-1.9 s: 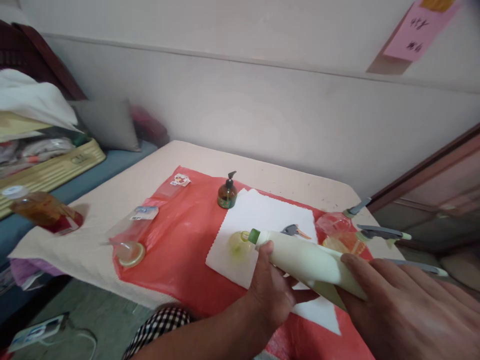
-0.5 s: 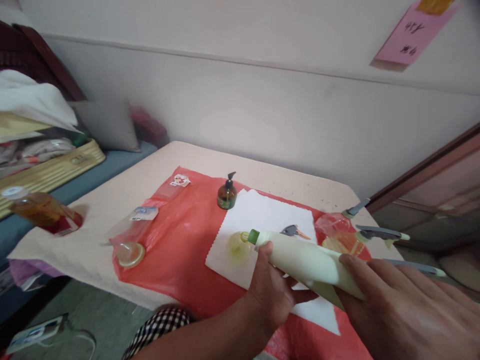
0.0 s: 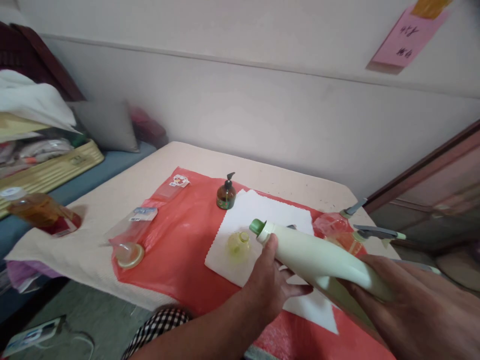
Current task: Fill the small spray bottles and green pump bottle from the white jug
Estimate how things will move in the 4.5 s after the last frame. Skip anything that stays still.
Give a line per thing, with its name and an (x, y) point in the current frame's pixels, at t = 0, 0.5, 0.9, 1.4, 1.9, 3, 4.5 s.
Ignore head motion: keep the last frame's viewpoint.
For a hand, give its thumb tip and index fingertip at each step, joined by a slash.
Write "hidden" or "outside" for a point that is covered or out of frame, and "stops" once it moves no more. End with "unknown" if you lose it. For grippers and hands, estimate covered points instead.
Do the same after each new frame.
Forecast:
white detergent jug with green spout: (319, 264) (292, 223) (272, 204) (277, 200) stops
round yellow spray bottle: (239, 244) (239, 244) (239, 244) (239, 243) (245, 244) (285, 251) (283, 243)
grey spray head with orange trigger: (292, 228) (292, 228) (292, 228) (292, 228) (301, 233) (356, 224) (341, 219)
left hand: (270, 234)/(288, 236) (229, 196)/(234, 197) (243, 212)/(236, 209) (239, 257)/(237, 225) (247, 260)/(246, 236) (292, 272)/(279, 233) (291, 259)/(277, 220)

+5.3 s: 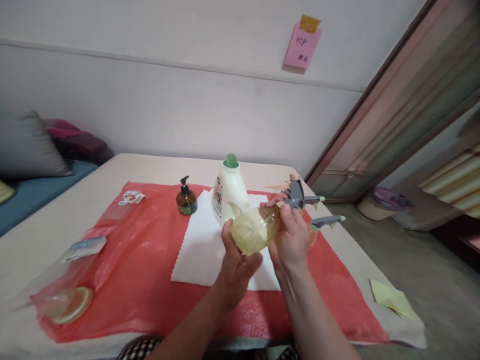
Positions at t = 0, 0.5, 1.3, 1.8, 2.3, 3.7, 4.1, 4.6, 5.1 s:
round yellow spray bottle: (251, 230) (248, 230) (282, 239) (323, 273) (315, 265) stops
grey spray head with orange trigger: (294, 193) (290, 195) (329, 198) (340, 243) (341, 249) stops
dark green pump bottle: (186, 202) (186, 202) (186, 202) (186, 202) (186, 202) (210, 228) (214, 251) (217, 246) (212, 245)
black pump head with tube: (184, 185) (184, 185) (184, 185) (184, 185) (184, 185) (199, 206) (201, 224) (148, 207) (209, 220)
left hand: (257, 246)/(230, 217) (259, 246)/(232, 217) (261, 247)/(242, 221) (228, 229)/(221, 224) (205, 220)/(200, 218) (218, 230)/(205, 209) (206, 233)/(204, 222) (162, 205)/(160, 207) (194, 222)/(190, 221)
right hand: (282, 204)/(280, 205) (281, 204)/(275, 203) (315, 211)/(307, 207) (331, 242)/(333, 243) (321, 252)/(344, 240) (222, 255)/(228, 216) (216, 269)/(217, 231) (214, 258)/(224, 231) (207, 256)/(222, 229)

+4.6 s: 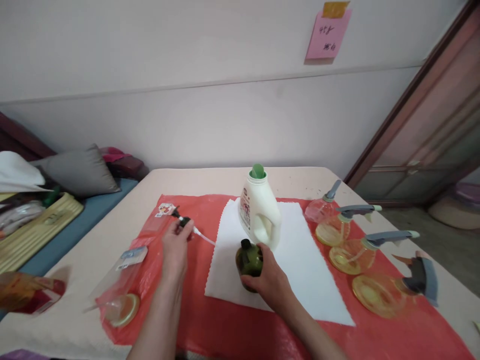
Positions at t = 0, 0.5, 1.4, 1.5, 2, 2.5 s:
black pump head with tube: (182, 222) (239, 233) (236, 236) (225, 233) stops
left hand: (194, 219)/(192, 220) (223, 233)/(219, 232) (244, 258)/(239, 252) (235, 253)/(231, 247) (215, 250)/(226, 243) (224, 233)/(230, 227)
right hand: (247, 275)/(256, 245) (240, 273)/(253, 243) (255, 269)/(267, 243) (249, 269)/(261, 241) (246, 273)/(252, 243) (269, 235)/(272, 233)

